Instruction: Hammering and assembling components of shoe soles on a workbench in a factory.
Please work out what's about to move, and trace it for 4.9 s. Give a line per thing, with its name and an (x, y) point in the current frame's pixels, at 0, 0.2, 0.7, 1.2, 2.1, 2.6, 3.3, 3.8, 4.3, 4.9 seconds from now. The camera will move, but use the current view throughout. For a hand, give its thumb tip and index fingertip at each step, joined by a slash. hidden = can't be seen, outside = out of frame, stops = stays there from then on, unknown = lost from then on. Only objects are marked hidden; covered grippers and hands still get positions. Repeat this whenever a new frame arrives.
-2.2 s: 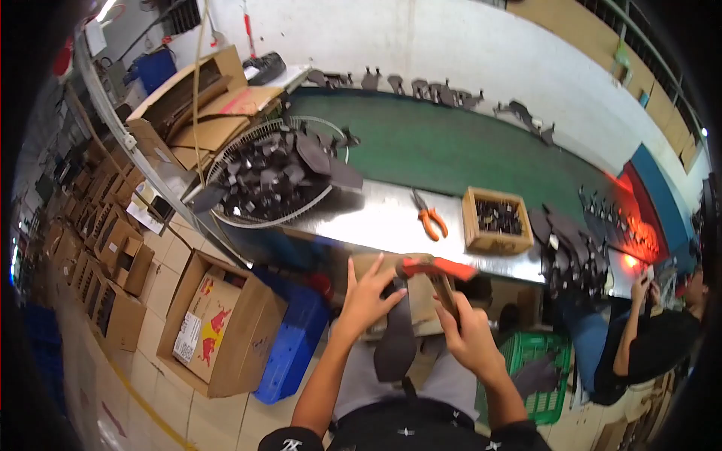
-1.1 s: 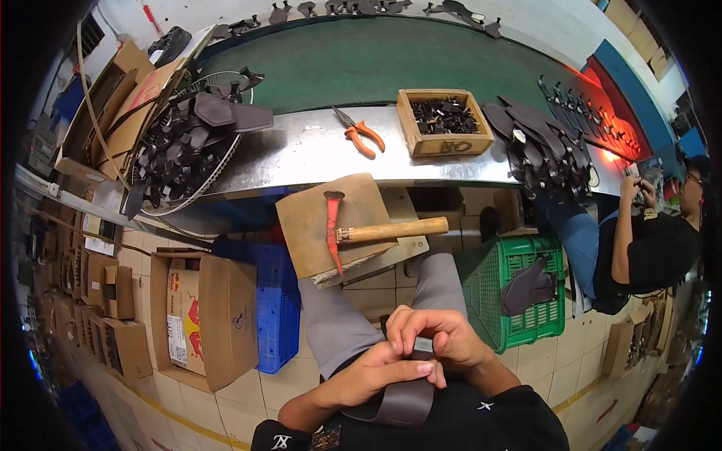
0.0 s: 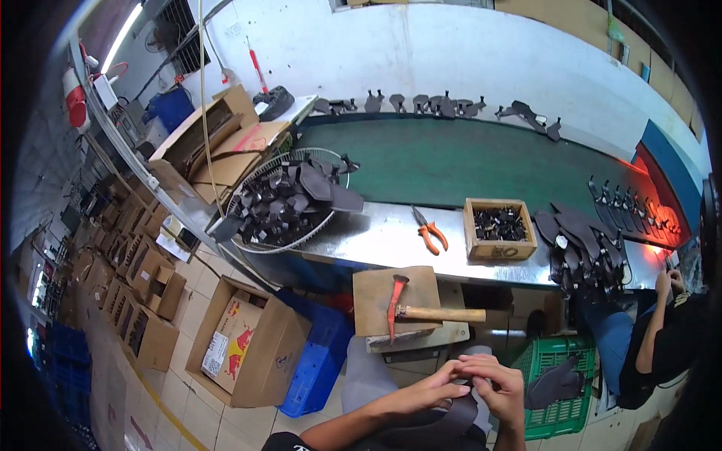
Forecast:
red-headed hammer with wooden handle: (417, 312) (417, 312) (417, 312) (417, 312) (417, 312) (417, 312) (417, 312) (417, 312) (417, 312) (539, 415)
dark gray shoe sole: (453, 415) (462, 403) (476, 405) (479, 393) (563, 380) stops
dark gray shoe sole: hidden hidden hidden hidden hidden hidden (590, 206) (524, 280) (384, 375) hidden
left hand: (465, 384)/(476, 380) (445, 406)/(457, 401) (476, 413)/(477, 406) (493, 395)/(495, 383) (531, 378)/(537, 369) (591, 269)/(586, 245) (590, 186)/(588, 190) (520, 295)/(542, 270) (341, 329)/(346, 322) (427, 235)/(424, 222)
right hand: (473, 379)/(466, 370) (519, 364)/(516, 355) (604, 389)/(619, 369) (612, 409)/(624, 389) unknown

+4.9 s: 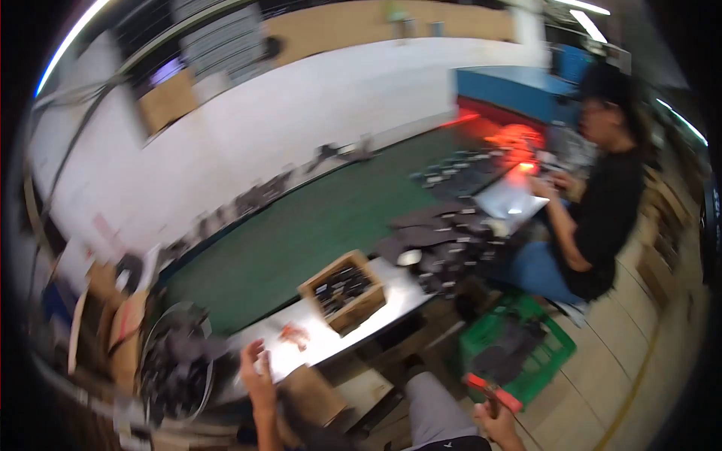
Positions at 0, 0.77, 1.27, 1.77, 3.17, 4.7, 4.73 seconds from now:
red-headed hammer with wooden handle: (494, 398) (488, 387) (494, 392) (438, 363) (292, 373) (298, 402) (299, 403)
dark gray shoe sole: hidden hidden hidden (278, 439) (342, 424) (343, 431) (342, 433)
small black heel tip: hidden hidden hidden (354, 409) (298, 399) hidden hidden
left hand: (266, 353)/(258, 343) (311, 277)/(314, 270) unknown
right hand: (469, 406)/(474, 412) (482, 403)/(477, 412) (482, 411)/(480, 405) (401, 406)/(398, 396) (300, 396)/(299, 390) (324, 419)/(311, 404) (321, 423)/(307, 407)

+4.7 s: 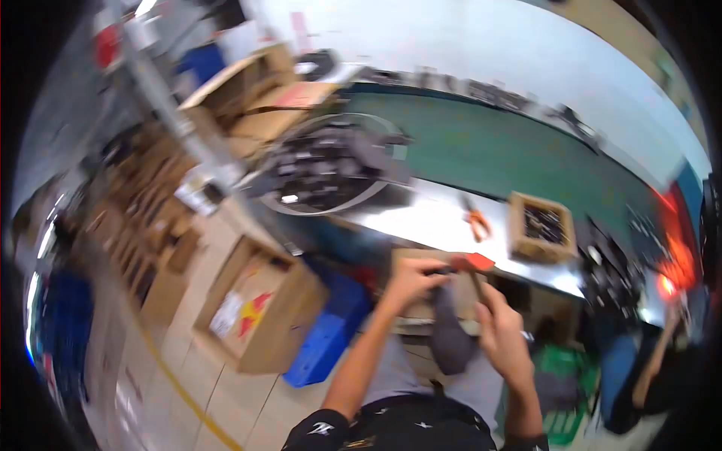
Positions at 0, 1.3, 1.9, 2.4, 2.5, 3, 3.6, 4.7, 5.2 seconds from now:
red-headed hammer with wooden handle: (475, 275) (500, 288) (458, 299) (466, 302) stops
orange-handled pliers: (475, 219) (475, 219) (475, 219) (492, 216) (514, 225) (519, 357) (520, 372) (503, 230) (518, 233)
dark gray shoe sole: (448, 329) (457, 335) (451, 410) (442, 401) (444, 400) (464, 405) (465, 412) (458, 430) (479, 383)
small black heel tip: hidden (455, 284) (467, 371) (454, 346) (454, 344) (479, 354) (481, 363) (474, 387) (496, 339)
left hand: (449, 279)/(448, 271) (457, 296)/(454, 265) (465, 384)/(463, 391) (457, 363)/(460, 372) (455, 359)/(461, 369) (480, 367)/(482, 378) (482, 373)/(485, 387) (473, 402)/(474, 414) (499, 351)/(504, 345)
right hand: (481, 308)/(484, 286) (502, 312)/(505, 298) (474, 313)/(470, 297) (488, 220)/(489, 226) (506, 231)/(499, 233) (534, 385)/(518, 369) (537, 397)/(525, 388) (510, 249)/(510, 241) (474, 403)/(461, 391)

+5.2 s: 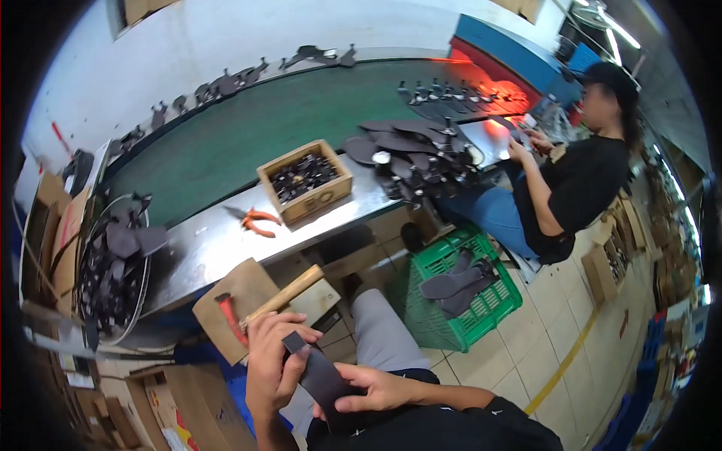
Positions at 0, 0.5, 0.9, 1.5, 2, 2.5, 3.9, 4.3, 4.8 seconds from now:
red-headed hammer with wooden handle: (262, 310) (262, 310) (262, 310) (262, 310) (287, 314) (399, 320) (338, 276) (318, 297) (296, 280)
dark gray shoe sole: (324, 383) (83, 217) hidden hidden hidden hidden hidden hidden hidden
dark gray shoe sole: hidden hidden hidden (383, 130) (242, 369) (246, 333) stops
small black heel tip: (293, 342) (56, 273) hidden hidden hidden hidden hidden hidden hidden
small black heel tip: hidden hidden hidden hidden hidden hidden (294, 327) (281, 356) (280, 334)
left hand: (307, 349)/(307, 339) (55, 259)/(62, 262) (72, 257)/(72, 272) (196, 287)/(159, 240) (225, 336)/(152, 313) (284, 209)/(282, 200) (287, 340)/(277, 325) (273, 358)/(259, 349) (251, 322)/(213, 305)
right hand: (334, 404)/(320, 398) (437, 280)/(426, 274) (409, 252)/(403, 246) (388, 103)/(385, 108) (336, 314)/(327, 289) (394, 339)/(403, 337) (299, 328)/(285, 310) (288, 353)/(289, 344) (287, 341)/(279, 328)

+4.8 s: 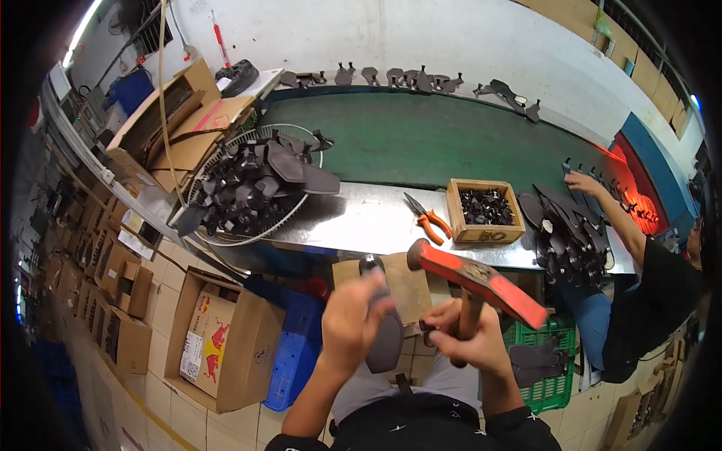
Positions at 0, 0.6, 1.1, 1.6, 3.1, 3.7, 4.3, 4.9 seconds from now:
red-headed hammer with wooden handle: (474, 293) (384, 249) (376, 265) (370, 269) (425, 288) (407, 301) stops
dark gray shoe sole: (382, 327) (387, 333) (389, 338) (390, 337) (395, 339) (410, 425) (304, 132) (308, 175)
small black heel tip: (428, 330) (380, 268) hidden hidden (385, 282) (414, 381) hidden hidden
left hand: (393, 306)/(375, 277) (379, 278)/(376, 264) (384, 283)/(375, 272) (383, 284)/(375, 278) (386, 292)/(383, 274) (415, 399)/(424, 397) (238, 144)/(236, 157) (308, 162)/(298, 141)
right hand: (431, 338)/(430, 324) (387, 272)/(384, 264) (395, 284)/(388, 271) (400, 287)/(391, 274) (426, 316)/(423, 280) (421, 378)/(404, 360) (519, 318)/(510, 313) (590, 224)/(598, 221)

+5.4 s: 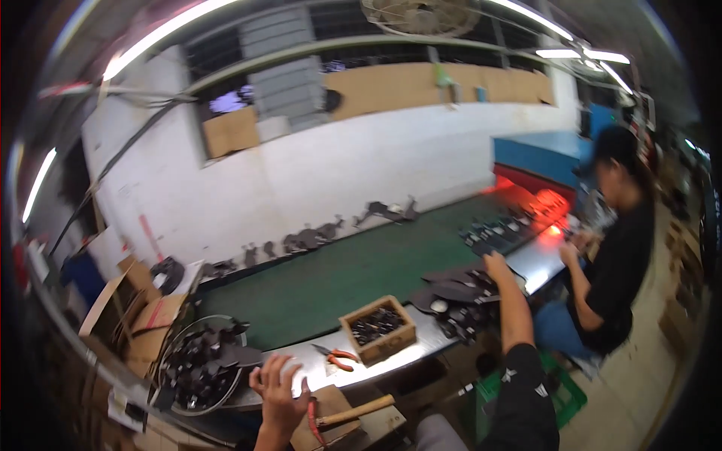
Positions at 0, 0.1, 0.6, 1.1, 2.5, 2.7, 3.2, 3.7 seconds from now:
red-headed hammer with wooden handle: (336, 418) (336, 418) (336, 418) (445, 424) (373, 389) (364, 393) (368, 376) (314, 390)
dark gray shoe sole: (496, 276) (497, 275) outside (326, 442) (307, 407) (307, 407) (325, 427) (345, 441)
small black heel tip: hidden hidden hidden hidden (343, 418) (335, 423) (341, 399) (312, 405)
left hand: (303, 384)/(298, 369) (302, 396)/(295, 382) (312, 440)/(287, 426) (312, 399)/(287, 390) (335, 426)/(334, 422) (326, 427)/(337, 427) (307, 384)/(296, 377) (319, 412)/(311, 400)
right hand: (487, 267)/(486, 262) (483, 257)/(481, 255) (345, 425)/(336, 365) (441, 447)/(446, 434) (350, 419)/(345, 405) (339, 432)/(333, 414) (348, 407)/(347, 400) (318, 406)/(315, 399)

